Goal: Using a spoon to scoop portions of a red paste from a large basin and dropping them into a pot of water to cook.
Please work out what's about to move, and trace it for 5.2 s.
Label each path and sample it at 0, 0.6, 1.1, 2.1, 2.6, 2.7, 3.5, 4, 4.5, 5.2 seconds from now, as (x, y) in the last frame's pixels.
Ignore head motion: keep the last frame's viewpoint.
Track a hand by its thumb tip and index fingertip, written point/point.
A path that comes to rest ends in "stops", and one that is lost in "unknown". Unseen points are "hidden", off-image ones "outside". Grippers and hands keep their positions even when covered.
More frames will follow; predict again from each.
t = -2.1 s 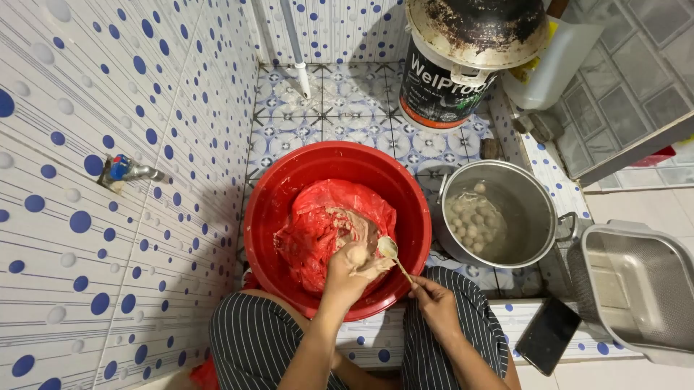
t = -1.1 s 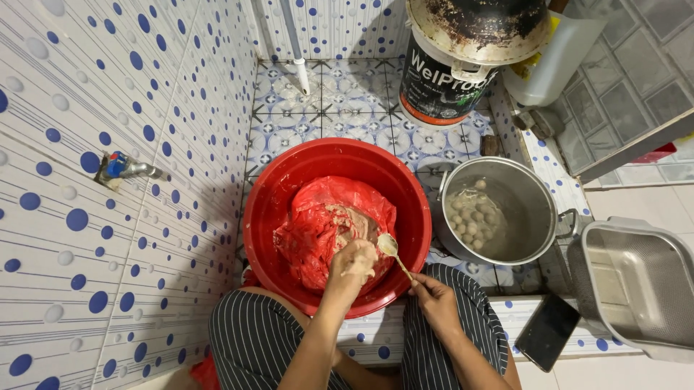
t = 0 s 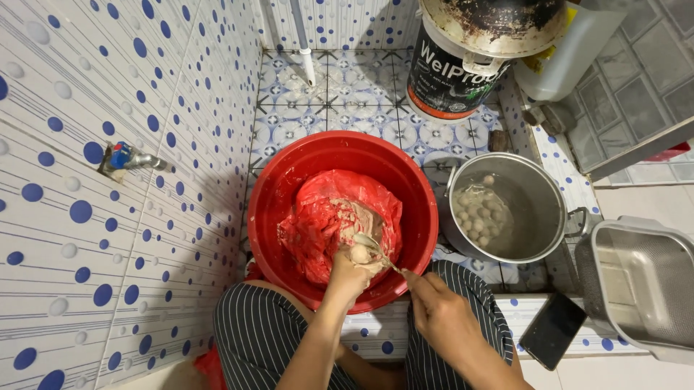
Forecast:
gold spoon: (385, 259) (392, 279) (493, 227) (436, 214) (390, 218) stops
lump of beige meat paste: (367, 260) (356, 253) (359, 260) (357, 237) (361, 243) (359, 244) (358, 245) (354, 242) (346, 231) (351, 231)
beige meatball: (359, 253) (372, 264) (476, 212) hidden hidden hidden hidden hidden hidden hidden
left hand: (381, 265)/(375, 252) (375, 267)/(373, 265) (366, 272)/(371, 267) (367, 246)/(358, 240) (382, 264)/(373, 239) (382, 267)/(371, 247) (369, 268)/(370, 256) (355, 255)/(361, 239) (341, 219)/(341, 215) (348, 212)/(355, 213)
right hand: (416, 293)/(404, 270) (416, 297)/(407, 298) (506, 242)/(499, 234) (448, 235)/(443, 228) (405, 236)/(399, 229) (405, 237)/(398, 229) (407, 240)/(399, 227) (407, 242)/(399, 227) (405, 243)/(401, 225) (404, 240)/(398, 231)

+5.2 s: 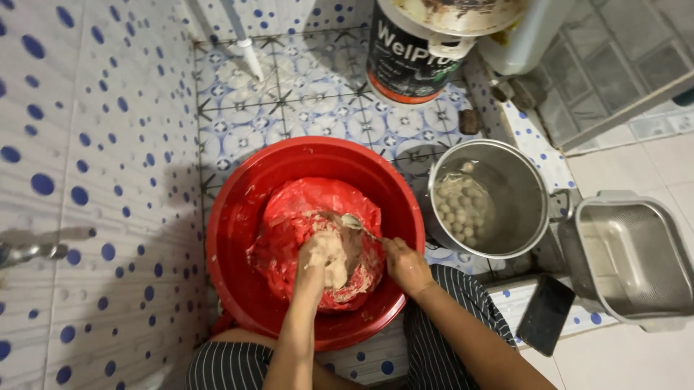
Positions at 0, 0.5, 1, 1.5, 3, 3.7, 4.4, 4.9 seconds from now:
gold spoon: (367, 232) (367, 231) (366, 232) (366, 232) (365, 232) (388, 232) (365, 245) (387, 254)
lump of beige meat paste: (331, 260) (334, 262) (335, 264) (337, 263) (339, 244) (348, 246) (348, 252) (345, 247)
beige meatball: hidden hidden hidden hidden hidden hidden (344, 244) (370, 239)
left hand: (324, 238)/(332, 237) (354, 260)/(341, 251) (348, 247)/(346, 250) (356, 258)/(348, 257) (361, 249)/(350, 235) (364, 250)/(359, 236) (365, 252)/(364, 248) (356, 253)/(357, 253)
right hand: (388, 251)/(381, 242) (387, 249)/(380, 241) (387, 248)/(381, 241) (385, 249)/(380, 242) (386, 249)/(380, 242) (407, 255)/(400, 246) (401, 275)/(387, 254) (415, 275)/(406, 273)

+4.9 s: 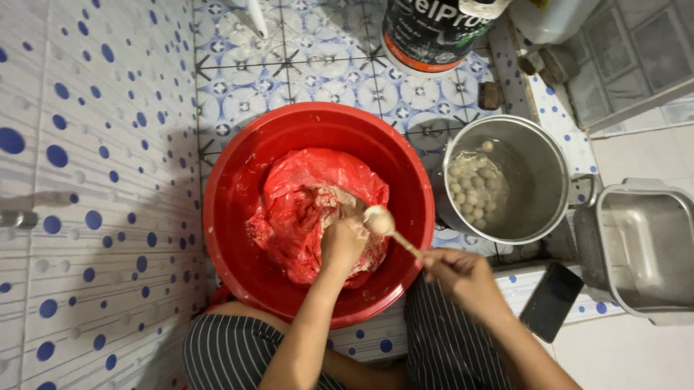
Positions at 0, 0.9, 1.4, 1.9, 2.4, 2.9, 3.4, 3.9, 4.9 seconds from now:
gold spoon: (399, 239) (497, 202) (440, 214) (409, 223) (414, 225) (422, 242) (462, 298) (533, 334) (497, 307)
lump of beige meat paste: (351, 227) (344, 219) (340, 222) (342, 223) (343, 232) (338, 274) (334, 327) (347, 356) (347, 315)
left hand: (363, 234)/(365, 234) (350, 233)/(349, 228) (349, 252)/(351, 233) (340, 252)/(348, 237) (345, 250)/(339, 216) (327, 254)/(335, 262) (344, 319)/(336, 311) (343, 327)/(344, 336) (367, 307)/(358, 274)
right hand: (428, 263)/(418, 261) (514, 217)/(510, 215) (458, 241)/(455, 231) (424, 247)/(417, 237) (427, 246)/(421, 237) (435, 263)/(428, 252) (477, 328)/(470, 314) (540, 372)/(533, 350) (509, 340)/(500, 324)

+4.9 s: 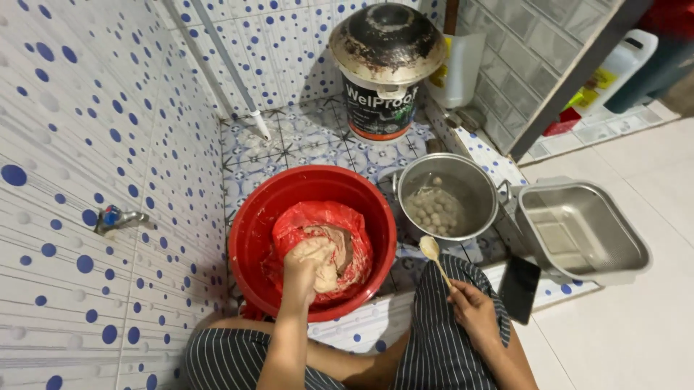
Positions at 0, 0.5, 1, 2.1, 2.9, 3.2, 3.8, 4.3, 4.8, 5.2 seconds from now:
gold spoon: (440, 268) (438, 262) (442, 267) (371, 221) (344, 216) (344, 227) (374, 231) (446, 219) (444, 223) (451, 206)
lump of beige meat paste: (320, 262) (324, 248) (336, 248) (328, 237) (335, 243) (336, 247) (338, 248) (340, 250) (342, 250) (343, 242)
beige meatball: hidden hidden hidden hidden (325, 231) (328, 234) (358, 223) (433, 214) hidden hidden
left hand: (330, 252)/(325, 237) (311, 226)/(319, 247) (341, 243)/(340, 229) (343, 231)/(334, 225) (348, 233)/(342, 224) (343, 242)/(344, 233) (350, 247)/(338, 254) (354, 258)/(349, 259) (350, 252)/(349, 246) (338, 247)/(339, 233)
right hand: (453, 289)/(448, 282) (452, 285)/(447, 279) (455, 288)/(453, 280) (394, 241)/(387, 232) (376, 236)/(361, 221) (369, 245)/(357, 228) (395, 239)/(388, 240) (457, 228)/(453, 226) (454, 231)/(449, 229) (461, 222)/(454, 219)

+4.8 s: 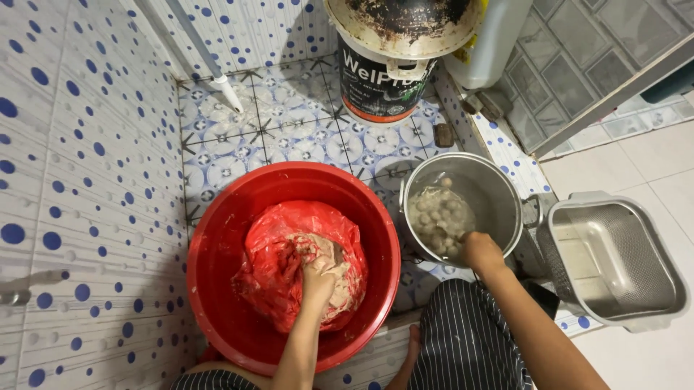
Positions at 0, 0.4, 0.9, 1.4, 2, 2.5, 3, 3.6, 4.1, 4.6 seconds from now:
gold spoon: (452, 238) (465, 223) (418, 245) (357, 307) (367, 312) (373, 285) stops
lump of beige meat paste: (331, 277) (334, 280) (324, 284) (324, 281) (292, 293) (299, 300) (290, 318) (315, 315) (325, 314) (319, 314)
left hand: (341, 280)/(340, 273) (328, 287)/(328, 268) (333, 274)/(323, 269) (337, 270)/(333, 264) (298, 275)/(293, 272) (281, 275)/(300, 279) (302, 309)/(291, 303) (327, 297)/(327, 293) (336, 309)/(331, 304) (340, 311)/(329, 290)
right hand: (464, 250)/(457, 246) (476, 246)/(467, 240) (446, 267)/(437, 260) (386, 320)/(375, 319) (390, 329)/(382, 321) (393, 302)/(385, 298) stops

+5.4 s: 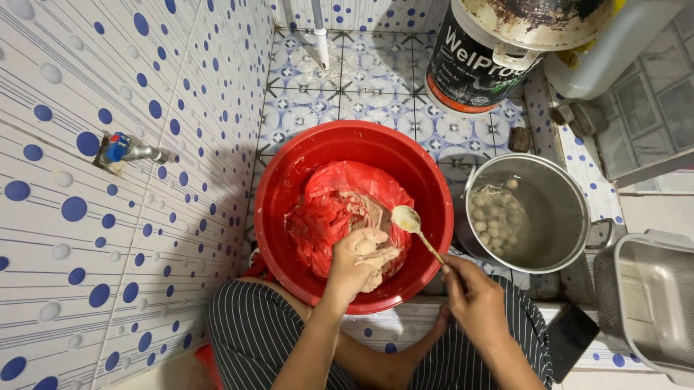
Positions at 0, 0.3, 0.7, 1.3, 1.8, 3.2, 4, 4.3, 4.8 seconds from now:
gold spoon: (424, 239) (404, 242) (395, 247) (410, 259) (510, 234) (431, 266) (416, 282) (430, 279) (441, 260)
lump of beige meat paste: (373, 257) (375, 261) (376, 259) (370, 252) (367, 255) (377, 253) (375, 250) (356, 253) (377, 259)
beige meatball: hidden (367, 246) (368, 241) (390, 241) (496, 220) hidden hidden hidden hidden
left hand: (392, 259)/(386, 238) (382, 261)/(383, 243) (385, 256)/(388, 241) (377, 255)/(382, 249) (372, 265)/(379, 259) (383, 242)/(383, 230) (390, 241)/(390, 245) (365, 251)/(364, 240) (395, 253)/(377, 237)
right hand: (446, 275)/(442, 256) (434, 281)/(428, 262) (426, 285)/(417, 263) (436, 283)/(425, 280) (521, 247)/(517, 244) (455, 295)/(444, 280) (443, 302)/(427, 296) (453, 304)/(440, 295) (456, 284)/(447, 277)

